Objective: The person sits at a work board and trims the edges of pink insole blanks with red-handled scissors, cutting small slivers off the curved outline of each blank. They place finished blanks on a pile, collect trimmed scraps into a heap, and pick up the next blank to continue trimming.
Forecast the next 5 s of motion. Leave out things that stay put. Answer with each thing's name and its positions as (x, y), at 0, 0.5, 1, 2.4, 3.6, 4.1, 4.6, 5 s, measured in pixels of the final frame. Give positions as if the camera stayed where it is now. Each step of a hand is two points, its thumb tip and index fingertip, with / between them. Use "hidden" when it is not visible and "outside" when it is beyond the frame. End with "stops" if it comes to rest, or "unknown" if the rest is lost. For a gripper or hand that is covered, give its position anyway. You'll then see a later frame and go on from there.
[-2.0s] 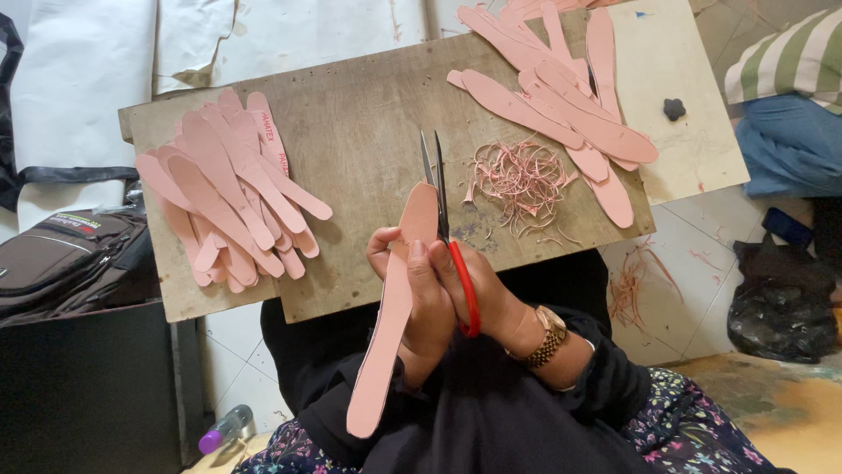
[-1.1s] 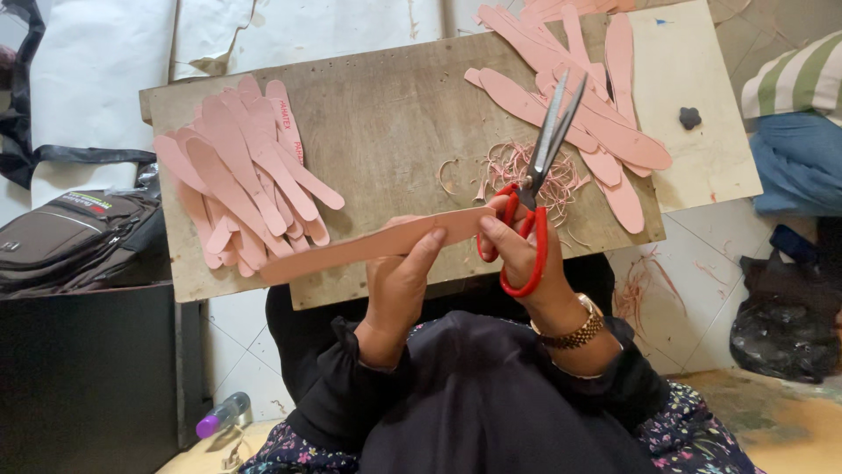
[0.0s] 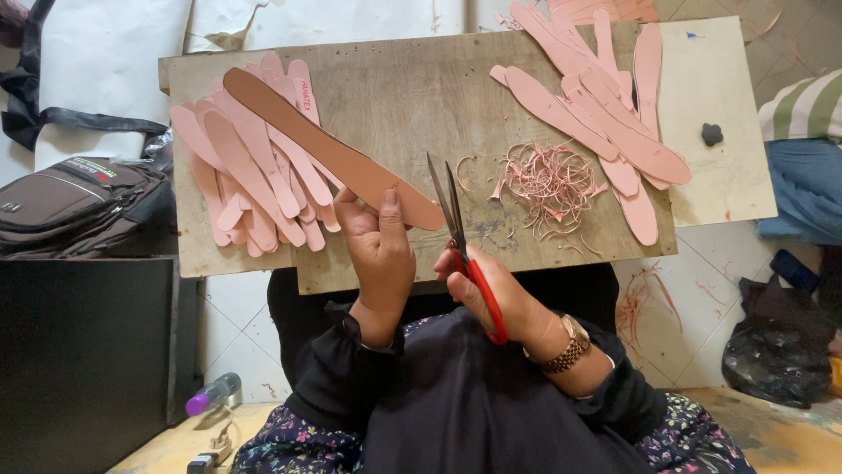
pink insole blank: (335, 153) (432, 171) (417, 196) (427, 209) (440, 213) (439, 213) (437, 239) (436, 238)
left hand: (391, 198)/(374, 180) (423, 214)/(430, 204) (407, 207)/(417, 200) (423, 217)/(432, 204) (436, 220)/(449, 214) (434, 221)/(447, 217) (418, 211)/(431, 227) (414, 211)/(428, 226)
right hand: (452, 280)/(440, 270) (453, 262)/(448, 261) (467, 279)/(444, 260) (457, 270)/(441, 274) (458, 264)/(450, 267) (454, 266)/(448, 272) (450, 283)/(442, 278) (447, 283)/(440, 285)

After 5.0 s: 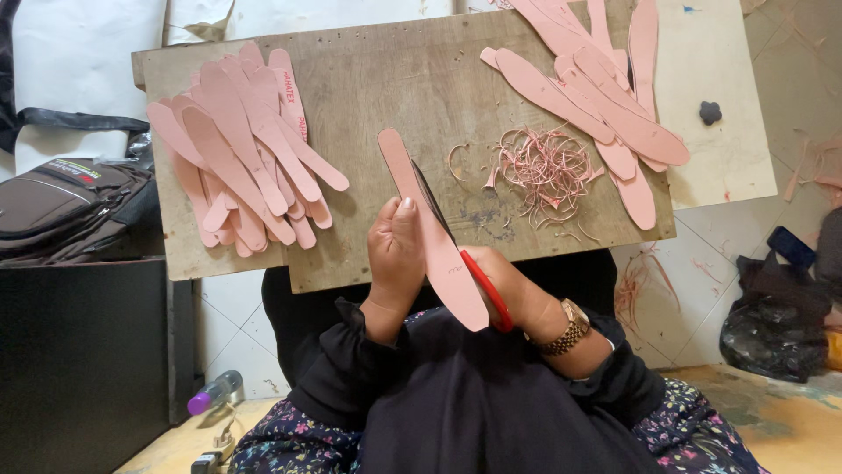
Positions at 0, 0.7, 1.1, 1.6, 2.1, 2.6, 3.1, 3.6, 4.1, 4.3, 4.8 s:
red-handled scissors: (457, 246) (458, 246) (458, 245) (457, 242) (451, 233) (445, 227) (436, 222) (445, 226) (446, 218) stops
pink insole blank: (430, 230) (438, 233) (437, 233) (436, 231) (444, 248) (442, 246) (441, 248) (455, 261) (453, 253) stops
left hand: (406, 204)/(421, 218) (413, 205)/(426, 219) (414, 205)/(427, 220) (412, 202)/(423, 220) (411, 201)/(428, 216) (408, 202)/(424, 216) (393, 191)/(412, 210) (406, 199)/(424, 213) (409, 189)/(428, 202) stops

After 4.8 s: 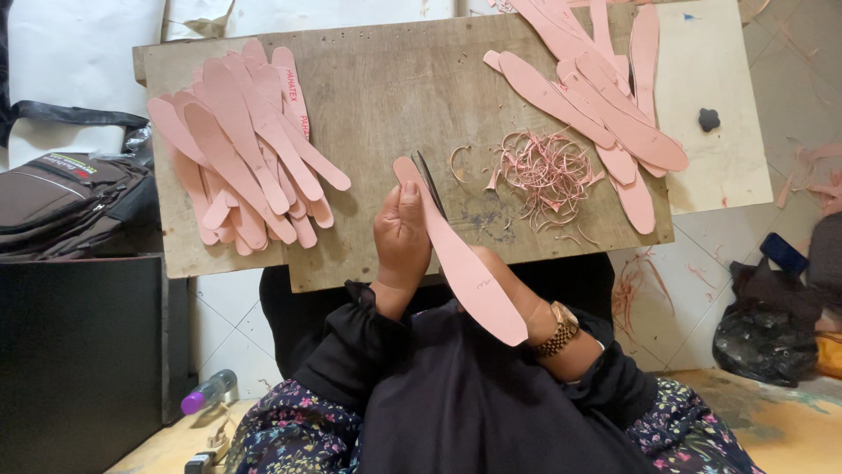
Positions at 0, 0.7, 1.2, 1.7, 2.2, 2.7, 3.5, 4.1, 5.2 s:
red-handled scissors: (443, 216) (454, 222) (453, 227) (461, 225) (527, 193) (535, 194) (524, 198) stops
pink insole blank: (454, 252) (466, 261) (460, 261) (459, 261) (260, 97) (244, 126) stops
heap of pink trimmed scraps: (546, 174) (546, 174) (546, 174) (546, 174) (546, 174) (546, 174) (551, 176) (557, 174) (563, 178)
left hand: (411, 190)/(430, 203) (420, 196)/(435, 216) (416, 196)/(433, 216) (414, 198)/(433, 216) (254, 168)/(270, 145) (443, 181)/(386, 138) (501, 168)/(503, 153) (532, 173)/(530, 131) (551, 104)/(562, 79)
right hand: (446, 272)/(448, 279) (448, 256)/(435, 254) (446, 262)/(443, 268) (450, 240)/(448, 249) (501, 197)/(505, 214) (503, 200)/(508, 218) (493, 197)/(493, 218) (496, 193)/(495, 210) (490, 196)/(486, 212)

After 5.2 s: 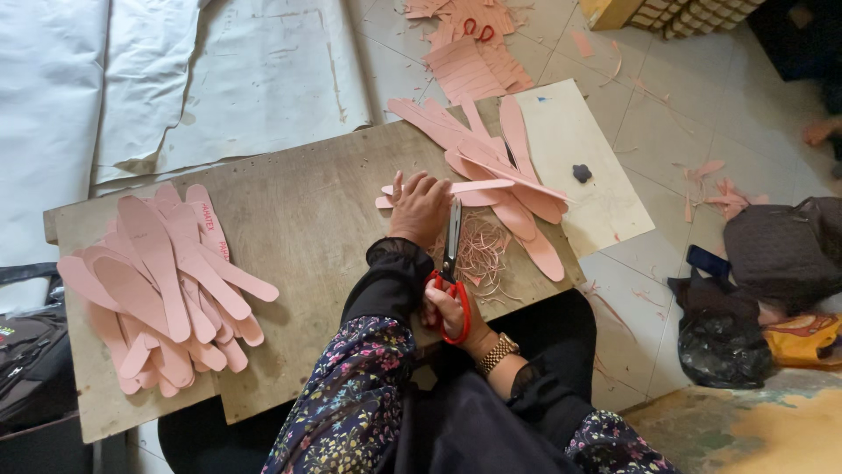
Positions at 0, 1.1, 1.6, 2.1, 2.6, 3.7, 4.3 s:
red-handled scissors: (449, 270) (453, 268) (444, 252) (436, 244) (414, 305) (399, 325) (399, 326)
pink insole blank: (450, 187) (368, 213) (320, 221) (246, 198) (299, 209) (324, 220) (314, 223)
left hand: (455, 186)/(458, 164) (375, 207)/(342, 170) (326, 231)/(320, 216) (330, 260)/(326, 247) (340, 267)/(340, 252) (346, 279)/(348, 270) (341, 280)/(344, 270)
right hand: (419, 278)/(420, 293) (423, 271)/(427, 287) (415, 269)/(415, 281) (400, 291)/(414, 291) (396, 354)/(391, 330) (395, 377)/(391, 360) (393, 371)/(394, 361)

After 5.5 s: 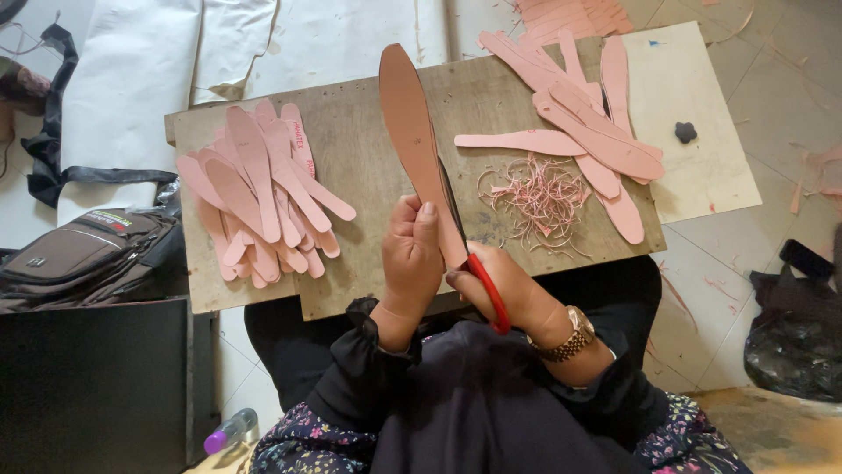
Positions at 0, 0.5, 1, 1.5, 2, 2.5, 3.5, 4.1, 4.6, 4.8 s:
pink insole blank: (421, 158) (421, 158) (403, 172) (417, 185) (412, 186) (411, 186) (405, 207) (412, 206) stops
left hand: (426, 207)/(439, 202) (424, 205)/(439, 204) (399, 190)/(416, 195) (407, 197)/(425, 203) (406, 200)/(422, 203) (403, 199)/(418, 206) (389, 199)/(402, 203) (394, 194)/(408, 202) stops
right hand: (450, 276)/(454, 273) (450, 265)/(451, 279) (451, 277)/(457, 287) (444, 285)/(453, 285) (444, 280)/(451, 283) (442, 274)/(450, 289) (441, 286)/(443, 287) (436, 284)/(445, 293) stops

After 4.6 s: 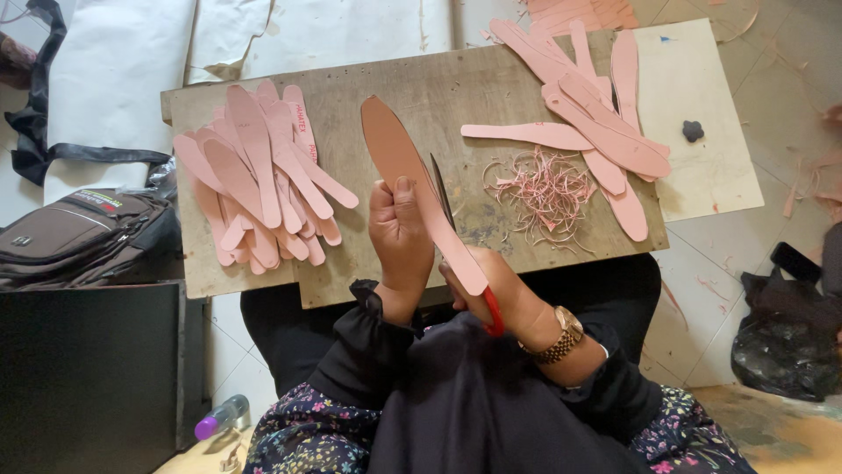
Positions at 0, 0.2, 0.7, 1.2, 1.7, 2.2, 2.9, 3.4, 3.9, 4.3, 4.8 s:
red-handled scissors: (457, 237) (456, 235) (467, 227) (466, 235) (467, 236) (464, 231) (472, 229) (470, 227) (476, 213) stops
pink insole blank: (420, 196) (419, 195) (442, 203) (435, 205) (438, 206) (436, 204) (452, 214) stops
left hand: (405, 185)/(417, 193) (404, 183)/(417, 189) (422, 190)/(433, 193) (416, 190)/(430, 196) (419, 192)/(432, 197) (417, 191)/(430, 196) (432, 194)/(446, 201) (430, 194)/(444, 202) (440, 196)/(457, 202) stops
right hand: (443, 268)/(448, 278) (443, 264)/(451, 281) (448, 258)/(452, 271) (452, 265)/(448, 264) (452, 266)/(455, 272) (450, 257)/(453, 271) (460, 248)/(461, 262) (455, 251)/(459, 265) (461, 233)/(458, 250) stops

